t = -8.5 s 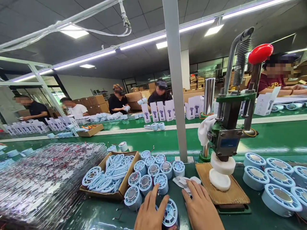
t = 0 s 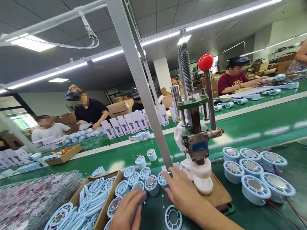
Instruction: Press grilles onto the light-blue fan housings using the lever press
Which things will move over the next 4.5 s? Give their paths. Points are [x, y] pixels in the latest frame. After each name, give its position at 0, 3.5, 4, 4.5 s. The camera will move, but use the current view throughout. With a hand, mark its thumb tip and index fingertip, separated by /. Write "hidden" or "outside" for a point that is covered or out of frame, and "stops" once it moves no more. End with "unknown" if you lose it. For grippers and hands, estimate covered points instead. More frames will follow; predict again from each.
light-blue fan housing with metal disc: [164, 180] [180, 192] stops
light-blue fan housing with spoked top: hidden [150, 222] [153, 229] outside
right hand: [169, 189]/[161, 175] [173, 214]/[172, 220] unknown

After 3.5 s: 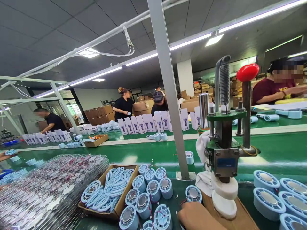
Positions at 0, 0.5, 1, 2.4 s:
light-blue fan housing with spoked top: [163, 218] [166, 225] outside hidden

